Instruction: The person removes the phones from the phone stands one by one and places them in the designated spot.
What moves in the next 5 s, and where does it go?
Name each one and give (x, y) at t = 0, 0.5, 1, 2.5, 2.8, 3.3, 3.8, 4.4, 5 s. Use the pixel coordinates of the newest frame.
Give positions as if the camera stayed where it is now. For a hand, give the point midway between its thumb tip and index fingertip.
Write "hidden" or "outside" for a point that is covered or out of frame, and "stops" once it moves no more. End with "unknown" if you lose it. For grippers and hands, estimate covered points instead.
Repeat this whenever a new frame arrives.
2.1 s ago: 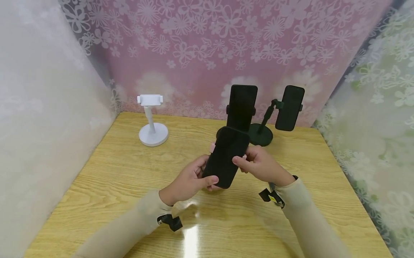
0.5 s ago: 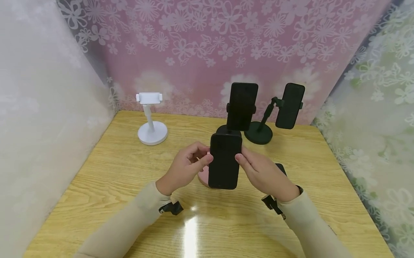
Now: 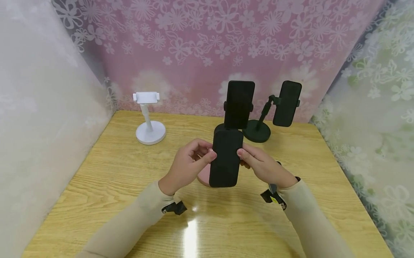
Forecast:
right hand: (244, 157) (236, 154) (241, 141) (220, 140) (220, 141) stops

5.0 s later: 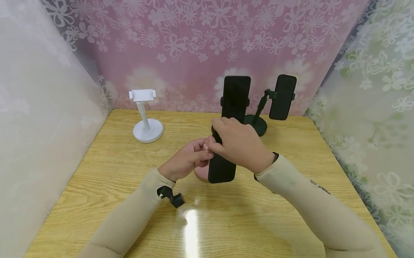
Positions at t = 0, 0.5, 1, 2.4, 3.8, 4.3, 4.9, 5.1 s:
black smartphone with rounded corners: (223, 153) (223, 154) (223, 154) (225, 156) (225, 161) (263, 155) (255, 172) (254, 171)
pink phone stand: (206, 165) (206, 165) (206, 165) (207, 162) (212, 160) stops
right hand: (220, 138) (221, 138) (222, 138) (223, 139) (237, 136) (281, 139) (253, 155) (249, 154)

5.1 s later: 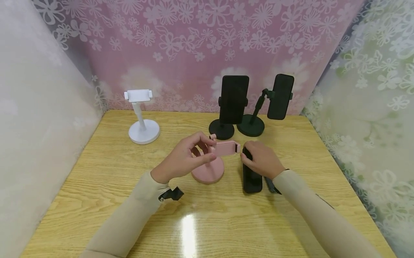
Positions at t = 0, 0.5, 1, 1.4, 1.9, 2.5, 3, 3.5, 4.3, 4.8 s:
pink phone stand: (212, 160) (211, 160) (211, 160) (210, 160) (210, 160) (211, 160) (211, 160) (211, 158) (216, 159) (204, 147)
left hand: (219, 152) (219, 152) (219, 152) (219, 152) (219, 152) (219, 151) (219, 151) (220, 151) (224, 147) (197, 124)
right hand: (247, 154) (239, 157) (234, 154) (234, 153) (242, 157) (245, 159) (247, 129) (233, 138) (236, 143) unknown

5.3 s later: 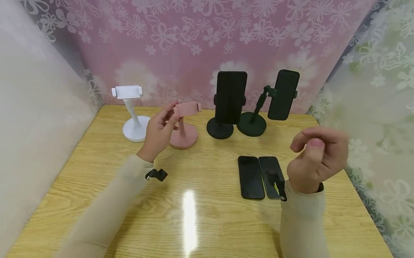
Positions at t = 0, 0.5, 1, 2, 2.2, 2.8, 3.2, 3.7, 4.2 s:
pink phone stand: (182, 126) (180, 118) (173, 114) stops
large black smartphone: (230, 97) (230, 97) (230, 97) (231, 97) (231, 98) (227, 105) (222, 108) (204, 120) (192, 141)
black phone stand: (221, 125) (221, 125) (221, 125) (221, 124) (222, 124) (223, 128) (218, 139) (198, 153) (197, 173)
left hand: (181, 106) (174, 97) (176, 116) (190, 123) (190, 124) (193, 129) (193, 130) (190, 126) (192, 140)
right hand: (312, 135) (272, 121) (260, 113) (241, 113) (238, 114) (233, 117) (229, 120) (216, 137) (209, 160)

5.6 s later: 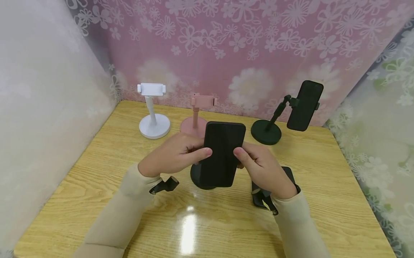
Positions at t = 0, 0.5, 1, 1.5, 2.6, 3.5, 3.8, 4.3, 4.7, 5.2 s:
large black smartphone: (221, 154) (221, 156) (221, 157) (220, 158) (222, 157) (231, 134) stops
black phone stand: (207, 173) (207, 174) (206, 174) (206, 175) (207, 174) (216, 153) stops
left hand: (207, 157) (208, 161) (209, 165) (213, 163) (211, 160) (222, 135) stops
right hand: (241, 158) (243, 161) (252, 130) (206, 134) (211, 140) (219, 112) (223, 112) (224, 113) (224, 112) (225, 116)

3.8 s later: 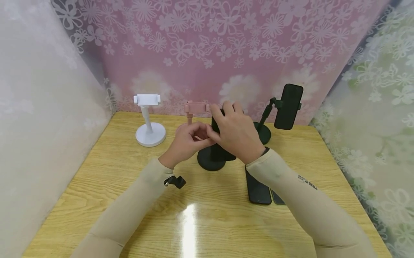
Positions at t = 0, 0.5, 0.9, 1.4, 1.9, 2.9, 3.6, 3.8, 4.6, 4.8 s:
right hand: (215, 117) (216, 118) (216, 117) (217, 120) (219, 119) stops

